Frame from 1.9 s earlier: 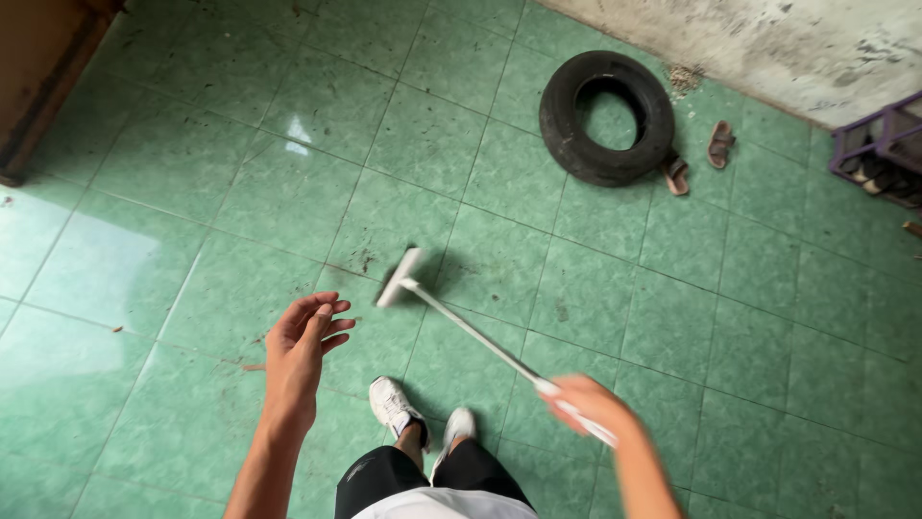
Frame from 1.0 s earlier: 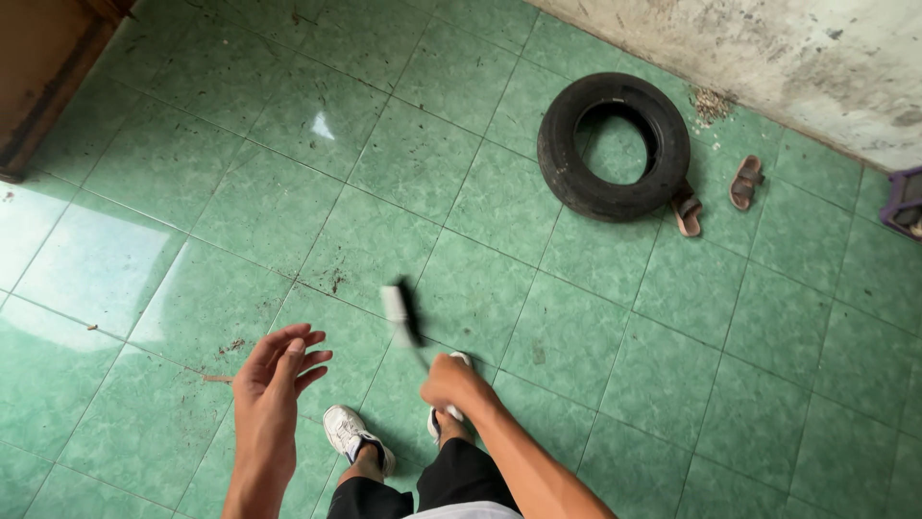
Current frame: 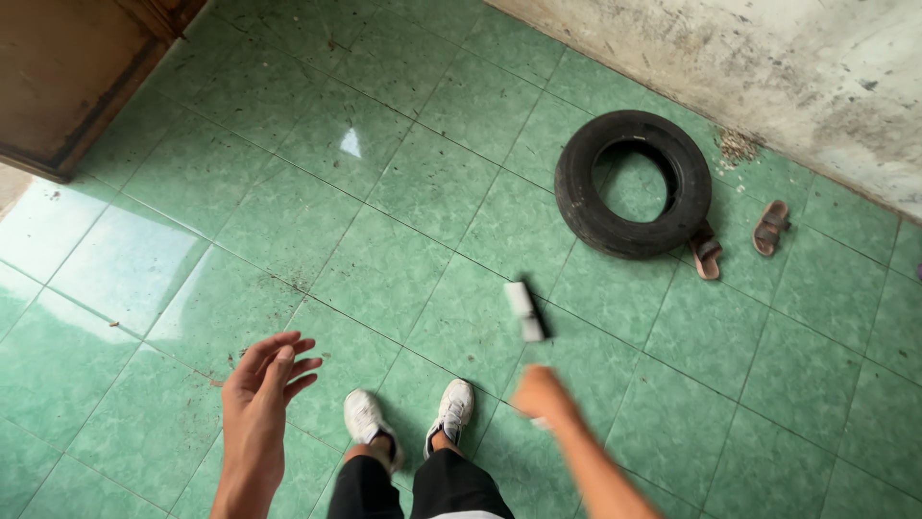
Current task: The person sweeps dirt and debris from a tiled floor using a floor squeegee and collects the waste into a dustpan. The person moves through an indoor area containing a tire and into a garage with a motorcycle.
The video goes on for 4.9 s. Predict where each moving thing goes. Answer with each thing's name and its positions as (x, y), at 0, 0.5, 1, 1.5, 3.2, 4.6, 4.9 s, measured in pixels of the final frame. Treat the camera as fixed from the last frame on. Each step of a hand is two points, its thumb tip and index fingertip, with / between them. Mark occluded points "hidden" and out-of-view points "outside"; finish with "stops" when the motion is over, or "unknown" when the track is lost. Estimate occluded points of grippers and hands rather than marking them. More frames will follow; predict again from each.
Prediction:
long-handled floor squeegee broom: (532, 353) (533, 284) (485, 301) (384, 271) (362, 453) (214, 462) (204, 486)
left hand: (287, 347)/(299, 334) (289, 295)/(299, 285) (255, 279)/(266, 271) (166, 338)/(176, 326) outside outside outside
right hand: (527, 397)/(530, 394) (588, 332)/(587, 337) (498, 344)/(501, 334) (440, 288)/(448, 296) (349, 404)/(355, 390) (187, 409)/(192, 401) (170, 429)/(178, 414)

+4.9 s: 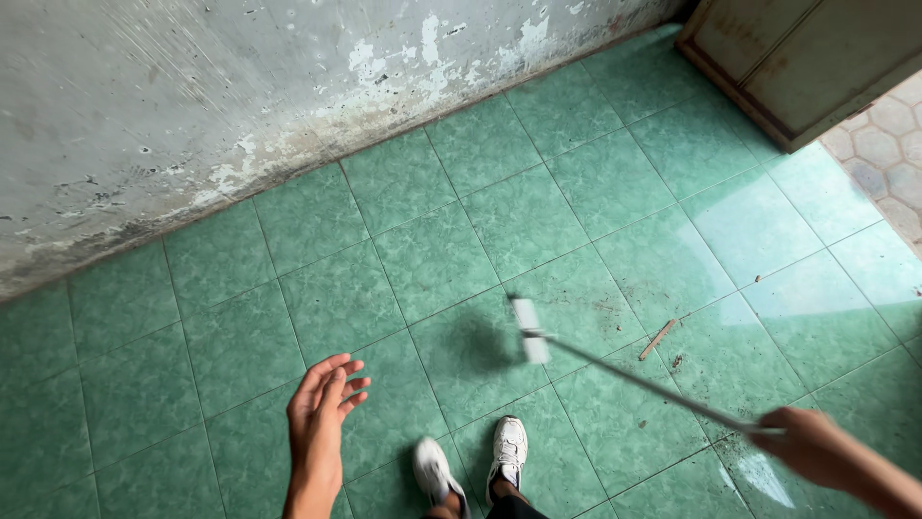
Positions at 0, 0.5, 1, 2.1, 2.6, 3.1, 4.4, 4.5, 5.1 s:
long-handled floor squeegee broom: (648, 385) (338, 396) (630, 377) (561, 345) (615, 383) (547, 314) (708, 365) (764, 396) (635, 209)
left hand: (338, 367)/(350, 355) (230, 365)/(242, 352) (312, 278)/(327, 273) (362, 263)/(373, 260) (445, 264)/(454, 264) (442, 273)/(446, 267) (609, 127)/(613, 129) (624, 118)/(630, 120) (685, 79)/(686, 85)
right hand: (743, 437)/(746, 440) (395, 407)/(409, 413) (689, 424)/(709, 443) (600, 410)/(610, 437) (680, 483)/(680, 492) (577, 367)/(588, 390) (742, 435)/(746, 468) (799, 468)/(809, 498) (671, 271)/(675, 291)

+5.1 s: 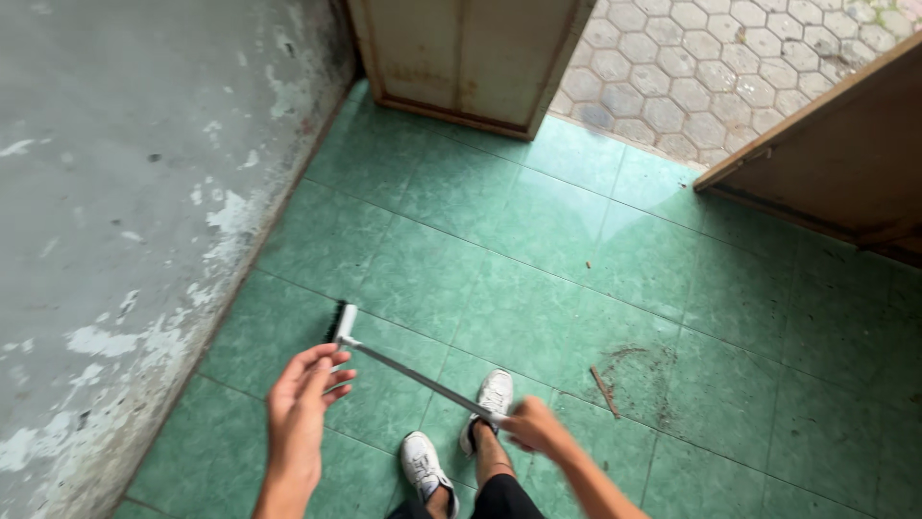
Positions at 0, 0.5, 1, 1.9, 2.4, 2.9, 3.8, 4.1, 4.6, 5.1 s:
long-handled floor squeegee broom: (425, 381) (709, 364) (553, 294) (694, 285) (404, 234) (617, 235) (431, 191) (605, 190) (612, 156) (385, 140)
left hand: (324, 358)/(336, 346) (464, 255)/(471, 250) (437, 193)/(446, 191) (429, 94)/(440, 96) (346, 78)/(356, 80) (400, 53)/(407, 58) (397, 57)/(399, 62) (418, 35)/(422, 42) outside/(387, 5) outside
right hand: (495, 419)/(512, 434) (790, 419)/(816, 437) (640, 347)/(642, 353) (758, 334)/(774, 340) (460, 260)/(475, 266) (672, 263)/(692, 275) (472, 215)/(488, 221) (670, 211)/(691, 228) (698, 172)/(708, 184) (446, 151)/(458, 158)

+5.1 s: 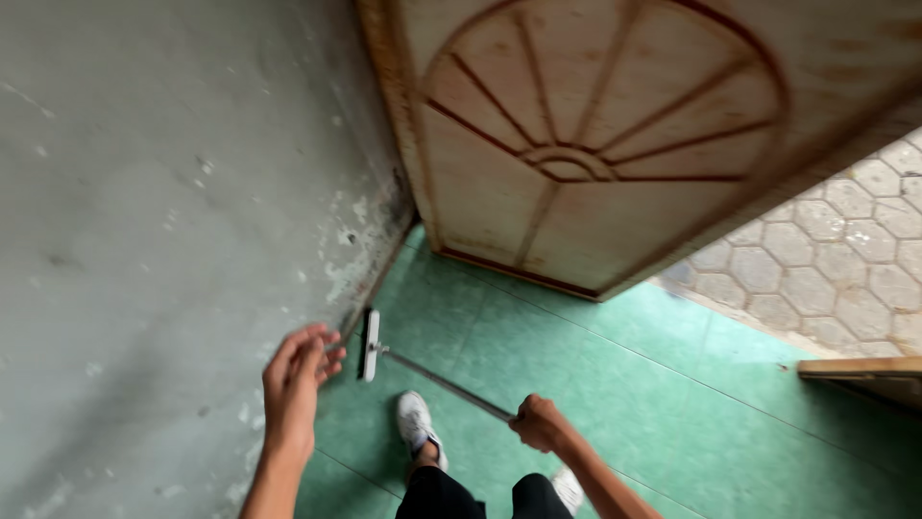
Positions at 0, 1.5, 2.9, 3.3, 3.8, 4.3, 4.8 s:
long-handled floor squeegee broom: (452, 386) (526, 284) (409, 183) (391, 196) (408, 241) (426, 251) (453, 220)
folding metal door panel with sunburst pattern: (569, 144) (569, 144) (611, 75) (640, 126) (733, 301) (741, 273) (741, 273)
left hand: (316, 340)/(324, 329) (351, 75)/(351, 71) (474, 14)/(457, 21) (500, 131)/(495, 124) (531, 286)/(509, 273) (421, 116)/(421, 140) (364, 103)/(373, 127)
right hand: (511, 420)/(522, 430) (578, 331)/(597, 350) (396, 161)/(401, 191) (398, 175)/(402, 196) (422, 238)/(424, 254) (413, 263)/(409, 270) (451, 269)/(459, 276)

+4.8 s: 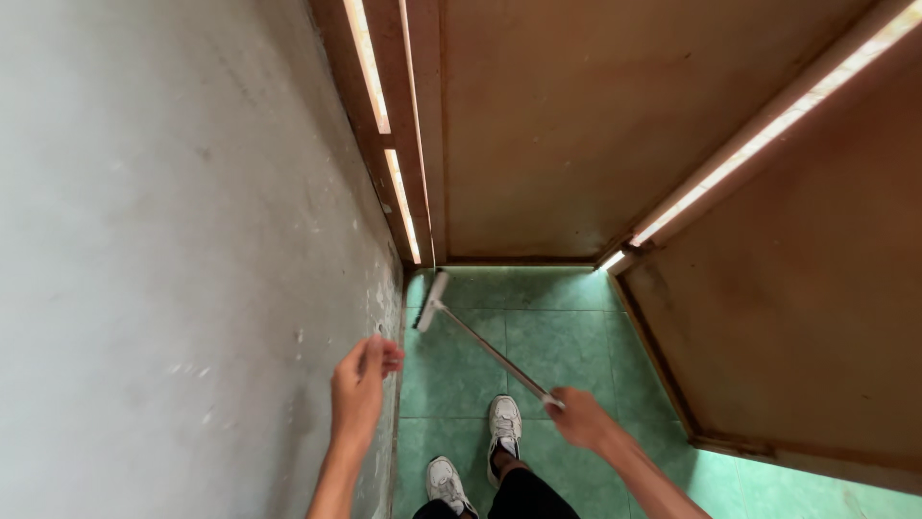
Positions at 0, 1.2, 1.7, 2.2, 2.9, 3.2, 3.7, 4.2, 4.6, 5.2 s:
long-handled floor squeegee broom: (496, 355) (504, 343) (507, 345) (609, 363) (598, 356) (660, 391) (612, 353) (560, 364) (465, 372) (523, 400)
left hand: (374, 341)/(396, 353) (358, 371)/(377, 385) (369, 366)/(389, 381) (450, 347)/(463, 363) (501, 322)/(510, 340) (497, 312)/(506, 330) (470, 314)/(481, 332) (413, 336)/(429, 352) (386, 360)/(406, 375) (280, 387)/(310, 400)
right hand: (547, 404)/(551, 401) (551, 377)/(570, 392) (588, 389)/(605, 407) (664, 418)/(684, 441) (658, 412)/(679, 441) (730, 464)/(739, 494) (658, 413)/(676, 448) (633, 436)/(650, 467) (513, 405)/(525, 413) (603, 446)/(622, 462)

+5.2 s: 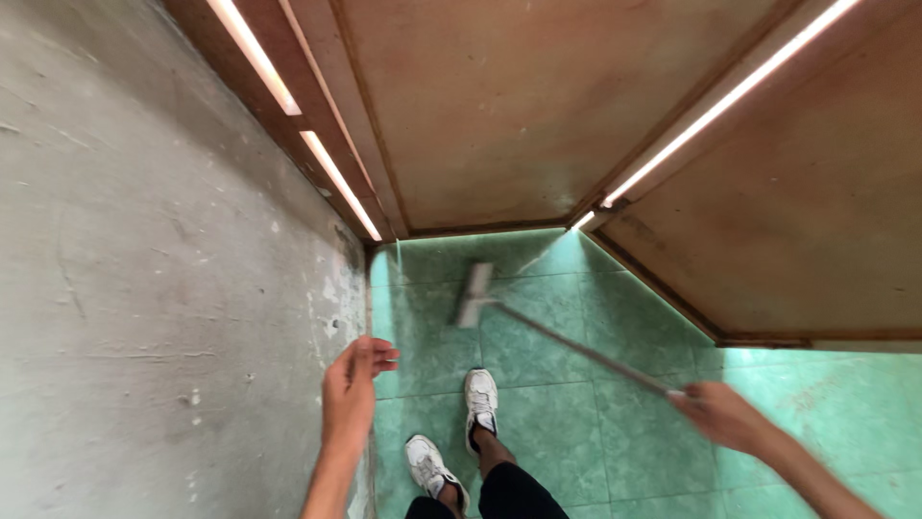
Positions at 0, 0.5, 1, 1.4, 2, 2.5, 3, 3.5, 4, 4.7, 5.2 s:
long-handled floor squeegee broom: (583, 349) (573, 372) (615, 349) (623, 350) (565, 320) (647, 321) (556, 308) (703, 374) (600, 293) (672, 356) (654, 375)
left hand: (363, 338)/(389, 349) (401, 324)/(424, 337) (477, 315)/(493, 328) (459, 320)/(477, 330) (438, 317)/(463, 328) (431, 308)/(457, 321) (436, 290)/(462, 303) (489, 263)/(505, 283) (514, 255)/(526, 278) (516, 239)/(529, 260) (521, 238)/(532, 262)
right hand: (671, 395)/(687, 410) (653, 411)/(665, 421) (716, 386)/(733, 396) (708, 384)/(724, 388) (653, 353)/(672, 370) (708, 359)/(736, 376) (627, 345)/(643, 356) (760, 431)/(781, 451) (657, 364)/(662, 381) (728, 447)/(727, 469) (718, 441)/(730, 449)

